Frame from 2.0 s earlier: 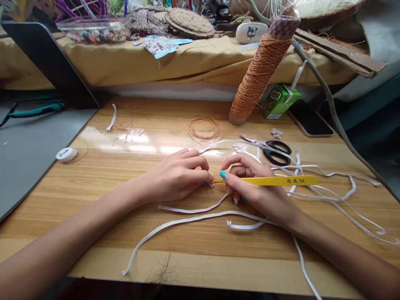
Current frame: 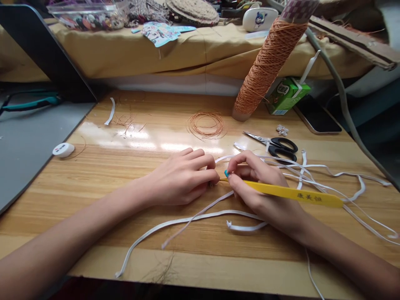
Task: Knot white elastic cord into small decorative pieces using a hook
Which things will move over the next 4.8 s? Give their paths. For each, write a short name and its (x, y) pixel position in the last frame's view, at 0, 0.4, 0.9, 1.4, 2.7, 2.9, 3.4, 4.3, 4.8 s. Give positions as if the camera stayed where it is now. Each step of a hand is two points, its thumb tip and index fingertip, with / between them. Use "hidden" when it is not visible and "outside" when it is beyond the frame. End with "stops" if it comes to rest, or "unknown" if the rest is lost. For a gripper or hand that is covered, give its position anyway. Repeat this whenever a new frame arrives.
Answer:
yellow tweezers: (281, 192) (286, 191) (307, 193) (282, 185) (283, 185) (282, 186) (282, 212) (278, 185) (281, 189)
small white knotted cord piece: (213, 182) (214, 182) (212, 176) (216, 179) (218, 182) (217, 183) (217, 183) (221, 170) (221, 174)
left hand: (208, 180)/(214, 183) (209, 181)/(218, 177) (202, 177)/(215, 174) (209, 180)/(213, 179) (210, 181)/(217, 180) (210, 181)/(216, 180) (212, 183)/(217, 182) (211, 182)/(212, 181) (212, 187)/(213, 183)
right hand: (233, 175)/(233, 174) (230, 175)/(234, 171) (236, 173)/(242, 171) (227, 174)/(231, 169) (226, 177)/(227, 173) (225, 177)/(226, 174) (226, 188)/(222, 185) (225, 177)/(227, 174) (227, 177)/(227, 175)

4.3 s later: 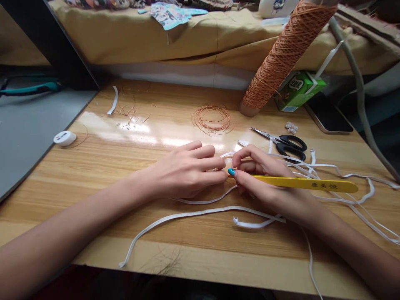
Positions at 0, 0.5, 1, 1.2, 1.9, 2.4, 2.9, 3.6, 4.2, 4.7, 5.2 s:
yellow tweezers: (291, 182) (294, 187) (295, 187) (295, 188) (295, 193) (298, 194) (306, 210) (353, 198) (297, 184) stops
small white knotted cord piece: (228, 166) (228, 170) (230, 169) (229, 169) (228, 171) (228, 170) (225, 168) (227, 157) (232, 167) stops
left hand: (218, 178)/(218, 177) (218, 182)/(219, 178) (220, 182)/(219, 178) (221, 180)/(222, 175) (222, 180)/(220, 175) (221, 179)/(221, 175) (221, 182)/(212, 173) (217, 170)/(223, 165) (220, 180)/(228, 173) (220, 176)/(229, 173) (221, 175)/(225, 169)
right hand: (233, 172)/(235, 170) (235, 173)/(235, 170) (238, 171)/(235, 171) (238, 172)/(235, 173) (240, 174)/(235, 175) (239, 173)/(235, 176) (246, 176)/(243, 180) (279, 148)/(263, 142) (233, 166)/(223, 172) (234, 166)/(225, 174) (234, 165)/(226, 174)

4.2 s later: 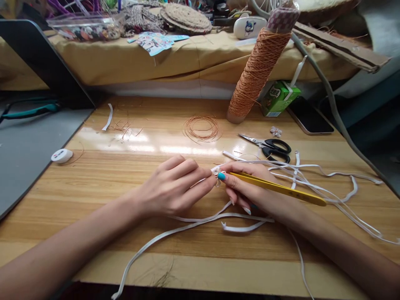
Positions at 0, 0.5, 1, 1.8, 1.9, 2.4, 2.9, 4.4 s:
yellow tweezers: (274, 187) (274, 189) (273, 188) (270, 193) (269, 192) (270, 190) (272, 189) (250, 212)
small white knotted cord piece: (217, 173) (217, 174) (216, 175) (213, 182) (214, 182) (214, 172) stops
left hand: (206, 187)/(213, 180) (207, 183)/(214, 179) (208, 182)/(211, 176) (209, 170)/(214, 168) (209, 170)/(213, 171) (205, 164)/(207, 165) (206, 164)/(209, 165) (208, 169)/(211, 166)
right hand: (217, 173)/(211, 178) (218, 173)/(212, 181) (218, 172)/(213, 181) (216, 176)/(211, 186) (215, 177)/(211, 185) (219, 175)/(215, 184) (218, 172)/(219, 185) (224, 181)/(211, 177)

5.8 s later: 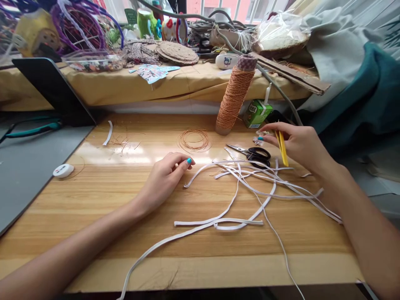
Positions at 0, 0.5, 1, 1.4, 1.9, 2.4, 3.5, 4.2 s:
yellow tweezers: (282, 147) (276, 144) (228, 153) (224, 156) stops
bunch of white cords: (250, 192) (250, 192) (250, 192) (250, 192) (250, 192) (278, 195) (264, 224) (242, 106)
white elastic cord: (216, 163) (220, 162) (211, 149) (222, 153) (289, 88) outside (319, 192) (365, 195)
left hand: (188, 161)/(193, 166) (195, 173)/(195, 166) (168, 150)/(175, 154) (177, 151)/(182, 153) (191, 164)/(192, 144) (280, 242)/(272, 179) (257, 220)/(246, 218) (239, 100)/(224, 117)
right hand: (254, 140)/(254, 133) (260, 133)/(264, 130) (247, 150)/(239, 148) (239, 148)/(222, 140) (325, 119)/(305, 124) outside (321, 205)/(294, 197) (366, 208)/(373, 227)

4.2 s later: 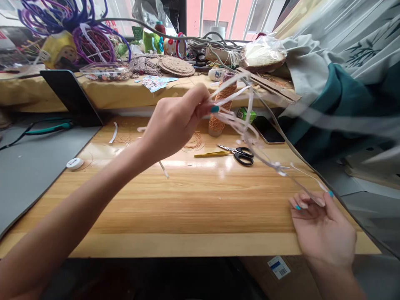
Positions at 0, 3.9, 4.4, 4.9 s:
bunch of white cords: (219, 112) (109, 169) (94, 166) (94, 166)
white elastic cord: (322, 185) hidden hidden (290, 139)
left hand: (213, 109)/(205, 120) (112, 169)/(115, 165) (183, 267)/(191, 251) (201, 195)/(204, 190)

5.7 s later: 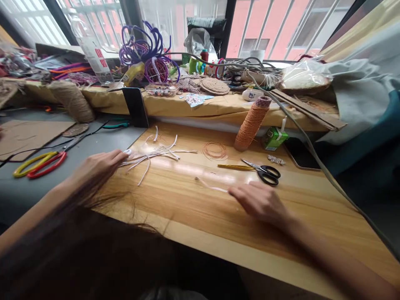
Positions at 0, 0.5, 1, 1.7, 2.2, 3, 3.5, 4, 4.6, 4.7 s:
white elastic cord: (225, 191) (218, 197) (221, 198) (232, 180) (230, 192) (233, 226) (222, 223) (217, 224) (220, 229) (222, 231)
left hand: (124, 162)/(129, 159) (167, 219)/(171, 206) unknown
right hand: (237, 193)/(231, 193) (224, 191)/(223, 183) (237, 200)/(242, 196) (235, 179)/(232, 172) (232, 180)/(226, 177) (225, 189)/(226, 208) (235, 178)/(228, 172) (229, 184)/(227, 192) (228, 187)/(230, 200) (227, 188)/(229, 199)

